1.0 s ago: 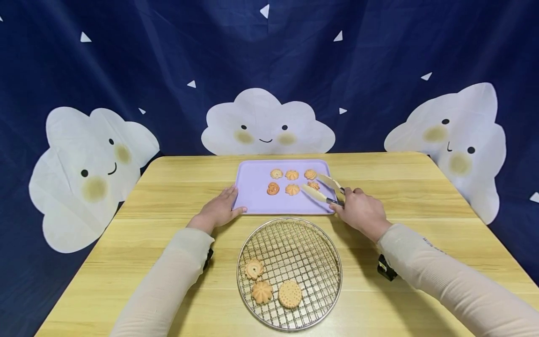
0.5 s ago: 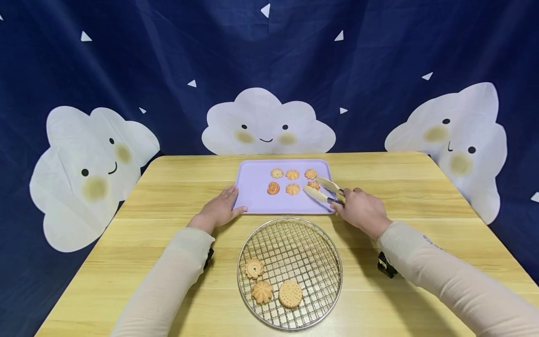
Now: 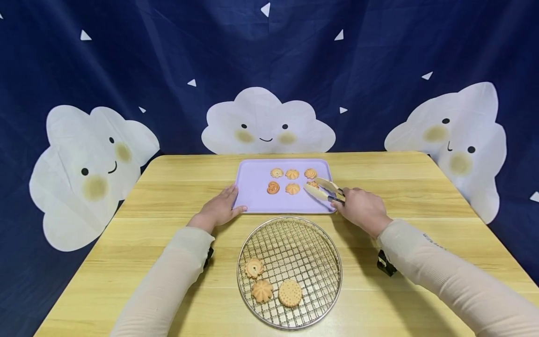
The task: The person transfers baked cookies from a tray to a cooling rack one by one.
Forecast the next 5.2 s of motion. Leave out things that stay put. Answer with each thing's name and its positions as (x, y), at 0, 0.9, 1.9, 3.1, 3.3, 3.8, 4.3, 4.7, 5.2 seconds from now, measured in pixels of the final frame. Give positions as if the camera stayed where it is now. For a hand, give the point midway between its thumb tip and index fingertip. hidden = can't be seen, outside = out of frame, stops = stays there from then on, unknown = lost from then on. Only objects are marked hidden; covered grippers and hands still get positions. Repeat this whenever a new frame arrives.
cream-tipped metal tongs: (335, 196) (339, 191) (347, 214) (361, 244) (363, 248) (361, 260) (356, 265) (355, 265) (354, 255)
dark golden flower-shaped cookie: (313, 185) (312, 176) (306, 205) (316, 252) (318, 259) (318, 277) (316, 287) stops
right hand: (339, 202) (341, 193) (350, 217) (363, 246) (364, 250) (364, 261) (359, 266) (360, 267) (358, 256)

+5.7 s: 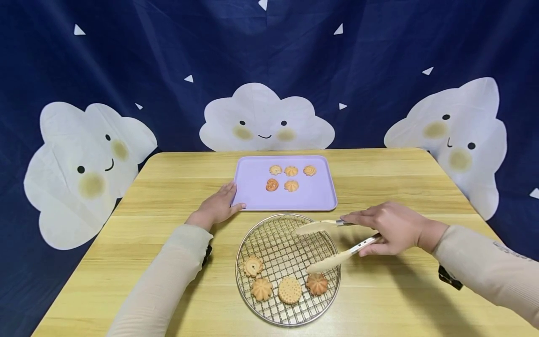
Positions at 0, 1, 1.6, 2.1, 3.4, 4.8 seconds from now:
cream-tipped metal tongs: (347, 236) (327, 202) (321, 197) (319, 195) (316, 194) (312, 205)
golden flower-shaped cookie: (291, 185) (291, 185) (291, 185) (291, 185) (291, 185) (276, 199)
right hand: (350, 237) (330, 202) (323, 197) (320, 196) (317, 197) (315, 209)

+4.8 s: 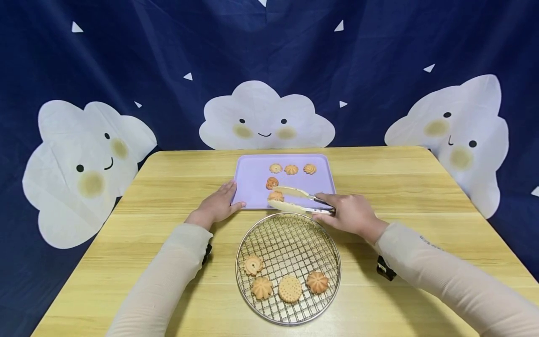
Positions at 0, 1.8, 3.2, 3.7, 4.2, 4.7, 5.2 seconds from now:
cream-tipped metal tongs: (312, 204) (295, 233) (295, 206) (296, 195) (298, 192) stops
golden flower-shaped cookie: (276, 198) (260, 242) stops
right hand: (315, 207) (297, 235) (297, 207) (296, 195) (299, 193) stops

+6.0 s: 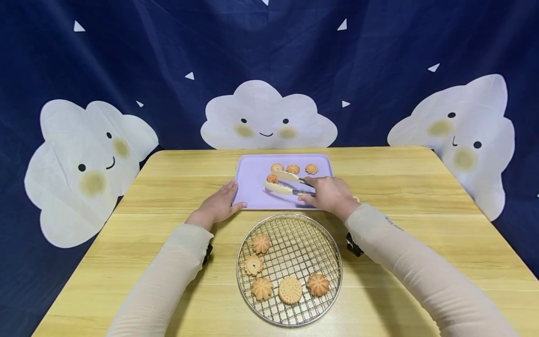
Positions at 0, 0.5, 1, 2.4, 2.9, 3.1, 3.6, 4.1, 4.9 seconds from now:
cream-tipped metal tongs: (299, 187) (304, 188) (311, 201) (314, 237) (312, 243) (313, 244) (314, 242) (312, 232) (310, 208)
pretzel-shaped cookie: (272, 179) (273, 180) (274, 198) (276, 250) (275, 258) stops
right hand: (300, 188) (307, 190) (313, 204) (319, 239) (317, 245) (316, 246) (317, 243) (316, 233) (312, 208)

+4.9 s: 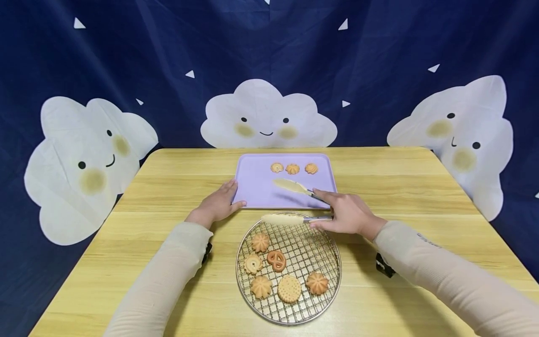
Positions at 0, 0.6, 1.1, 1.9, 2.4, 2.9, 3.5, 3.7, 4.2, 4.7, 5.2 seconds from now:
cream-tipped metal tongs: (310, 207) (317, 187) (324, 181) (329, 180) (330, 180) (331, 179) (335, 177) (336, 180) (335, 195) (335, 211) (335, 223)
round swirl cookie: (312, 168) (312, 168) (312, 168) (312, 168) (312, 169) (311, 167) (309, 161) (305, 165) (297, 186) (294, 208) (294, 227)
right hand: (312, 207) (319, 188) (327, 182) (332, 183) (333, 186) (334, 184) (337, 179) (338, 183) (339, 198) (337, 213) (339, 226)

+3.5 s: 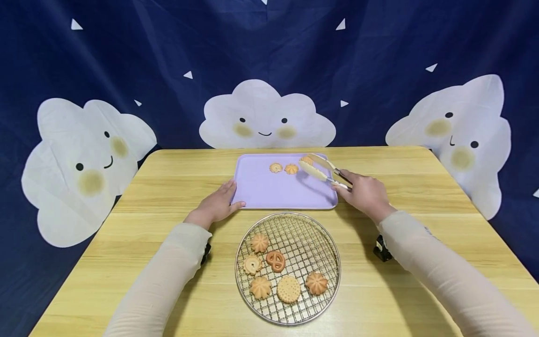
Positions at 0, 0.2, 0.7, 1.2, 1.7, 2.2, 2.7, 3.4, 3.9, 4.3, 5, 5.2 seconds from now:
cream-tipped metal tongs: (334, 177) (334, 180) (334, 195) (334, 211) (334, 223) (335, 236) (337, 242) (336, 237) (332, 228) (328, 223) (316, 198) (315, 192)
round swirl cookie: (307, 161) (304, 165) (296, 186) (293, 208) (293, 228) (296, 249) (300, 257) stops
right hand: (336, 179) (337, 182) (338, 198) (336, 213) (338, 226) (339, 238) (342, 243) (340, 238) (335, 229) (329, 225) (319, 200) (318, 193)

